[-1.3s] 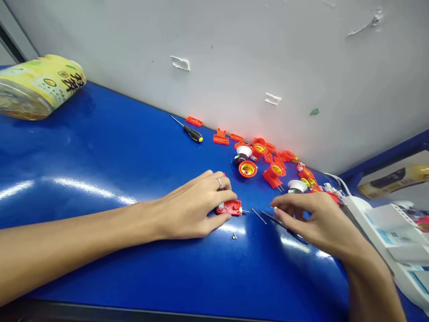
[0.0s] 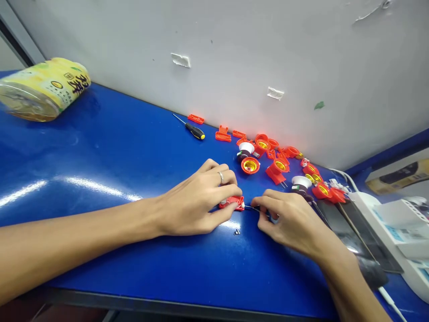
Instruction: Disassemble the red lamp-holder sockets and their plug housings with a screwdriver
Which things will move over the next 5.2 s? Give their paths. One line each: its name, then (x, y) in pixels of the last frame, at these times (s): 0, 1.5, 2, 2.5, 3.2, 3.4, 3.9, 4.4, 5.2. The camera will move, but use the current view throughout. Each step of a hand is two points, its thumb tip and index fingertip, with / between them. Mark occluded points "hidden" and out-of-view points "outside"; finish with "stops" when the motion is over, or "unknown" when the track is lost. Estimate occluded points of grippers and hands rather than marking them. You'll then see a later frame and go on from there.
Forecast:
thin metal pin with white collar: (254, 208) (251, 201) (249, 202) (247, 205) (244, 198) (245, 199) (243, 199) (242, 193) (246, 193)
left hand: (236, 203)/(240, 203) (236, 197)/(239, 200) (234, 198)/(235, 206) (235, 198)/(237, 210) (239, 200)/(239, 204) (238, 200)/(239, 204) (237, 198)/(239, 203) (234, 192)/(236, 201) (227, 181)/(235, 183)
right hand: (267, 210)/(251, 209) (257, 204)/(256, 189) (255, 206)/(254, 192) (250, 206)/(250, 196) (261, 201)/(247, 200) (258, 201)/(247, 201) (251, 202)/(245, 206) (256, 198)/(250, 192) (259, 195)/(256, 199)

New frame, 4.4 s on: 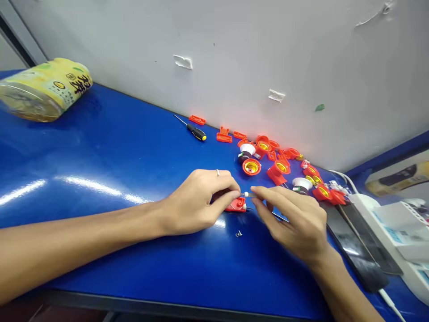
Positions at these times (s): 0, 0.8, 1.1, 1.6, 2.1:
left hand: (236, 193)/(239, 202) (230, 182)/(237, 184) (228, 210)/(239, 194) (233, 210)/(243, 201) (235, 212)/(248, 204)
right hand: (258, 199)/(252, 193) (261, 196)/(258, 200) (256, 200)/(253, 204) (253, 201)/(245, 203) (258, 201)/(249, 203)

